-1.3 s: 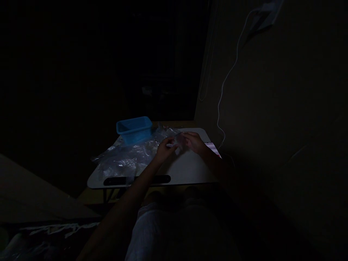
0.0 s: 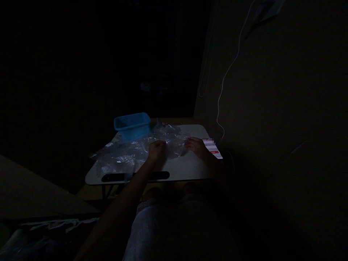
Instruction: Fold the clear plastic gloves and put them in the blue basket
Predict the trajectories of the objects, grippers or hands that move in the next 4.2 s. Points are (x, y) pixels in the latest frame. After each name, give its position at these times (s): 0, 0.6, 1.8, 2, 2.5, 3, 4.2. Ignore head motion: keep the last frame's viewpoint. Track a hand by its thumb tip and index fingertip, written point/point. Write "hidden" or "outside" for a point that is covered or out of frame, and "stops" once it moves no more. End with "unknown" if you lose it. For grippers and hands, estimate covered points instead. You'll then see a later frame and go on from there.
clear plastic glove: (176, 146) (176, 151) (180, 137) (180, 135) (189, 149) (181, 154) (182, 153)
left hand: (166, 142)/(165, 145) (169, 143)/(166, 141) (166, 132)/(168, 134) (169, 136)/(170, 138) (184, 159)/(184, 163) (167, 151)/(171, 151) (178, 164)/(177, 154)
right hand: (188, 138)/(188, 139) (180, 146)/(183, 146) (188, 133)/(190, 132) (188, 131)/(191, 131) (188, 134)/(185, 134) (177, 145)/(170, 140) (185, 150)/(184, 144)

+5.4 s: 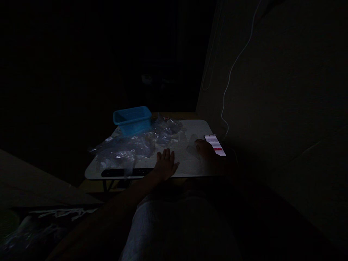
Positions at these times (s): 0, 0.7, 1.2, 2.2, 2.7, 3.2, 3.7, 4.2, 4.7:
left hand: (178, 163)/(173, 152) (180, 164)/(173, 152) (181, 155)/(178, 147) (166, 147)/(160, 137) (165, 139)/(164, 134) unknown
right hand: (197, 145)/(192, 142) (186, 149)/(186, 142) (188, 152)/(186, 145) (186, 157)/(186, 148) (186, 157)/(186, 147) unknown

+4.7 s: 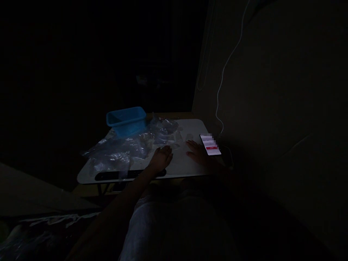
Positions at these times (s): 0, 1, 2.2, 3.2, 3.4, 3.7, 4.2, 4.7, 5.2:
left hand: (171, 155)/(173, 150) (172, 155)/(173, 149) (172, 156)/(174, 152) (184, 159)/(185, 152) (183, 159)/(185, 152) (177, 163)/(181, 153) (171, 178)/(176, 172) (173, 164)/(175, 164) (170, 141)/(169, 141)
right hand: (187, 153)/(185, 143) (182, 154)/(178, 145) (197, 147)/(194, 141) (187, 158)/(184, 144) (191, 157)/(187, 142) (201, 161)/(192, 150) (200, 179)/(193, 171) (197, 159)/(195, 161) (191, 136)/(192, 139)

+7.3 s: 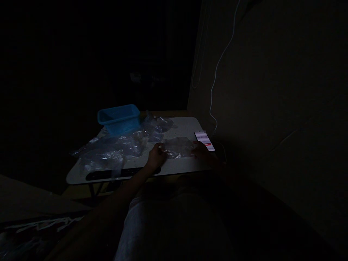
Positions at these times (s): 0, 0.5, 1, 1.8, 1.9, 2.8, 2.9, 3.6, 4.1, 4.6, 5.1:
left hand: (166, 154)/(164, 145) (166, 156)/(163, 147) (165, 156)/(165, 148) (184, 175)/(179, 155) (183, 176)/(179, 155) (181, 162)/(176, 148) (182, 161)/(177, 148) (178, 158)/(173, 146) (173, 155)/(168, 144) (174, 150)/(173, 142) (175, 151)/(170, 142)
right hand: (192, 152)/(192, 144) (194, 153)/(192, 145) (194, 153)/(193, 146) (180, 169)/(178, 157) (181, 169)/(179, 157) (184, 158)/(181, 150) (181, 157)/(179, 148) (182, 156)/(181, 147) (183, 155)/(186, 145) (176, 150)/(175, 143) (179, 150)/(183, 141)

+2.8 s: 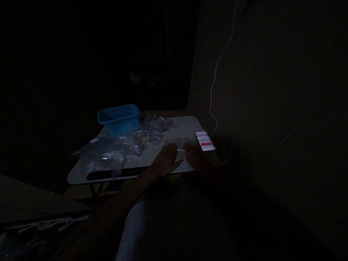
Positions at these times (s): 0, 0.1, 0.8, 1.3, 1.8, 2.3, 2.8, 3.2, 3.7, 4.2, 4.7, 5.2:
left hand: (181, 162)/(176, 148) (182, 160)/(177, 148) (178, 158)/(173, 146) (173, 155)/(168, 144) (175, 149)/(173, 142) (175, 150)/(170, 142) (174, 152)/(173, 142) (176, 155)/(173, 147) (175, 153)/(168, 145) (174, 149)/(173, 141) (175, 151)/(168, 142) (171, 148)/(171, 143)
right hand: (184, 158)/(181, 149) (181, 156)/(179, 148) (182, 156)/(181, 147) (183, 155)/(186, 145) (176, 149)/(175, 142) (179, 149)/(183, 141) (182, 152)/(181, 143) (174, 163)/(175, 151) (181, 163)/(184, 150) (176, 149)/(176, 141) (177, 152)/(181, 142) (182, 153)/(180, 145)

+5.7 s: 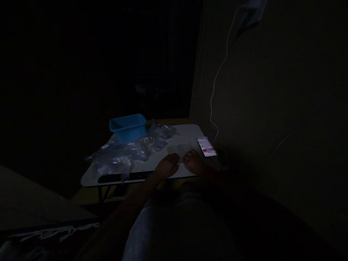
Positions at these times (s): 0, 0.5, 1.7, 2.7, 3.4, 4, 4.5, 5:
left hand: (178, 166)/(180, 157) (178, 160)/(176, 160) (169, 151)/(170, 147) (170, 149)/(168, 144) (171, 153)/(170, 151) (171, 152)/(169, 152) (169, 153)/(168, 151) (166, 154)/(167, 155)
right hand: (184, 163)/(185, 164) (186, 159)/(186, 160) (184, 154)/(186, 157) (189, 152)/(191, 153) stops

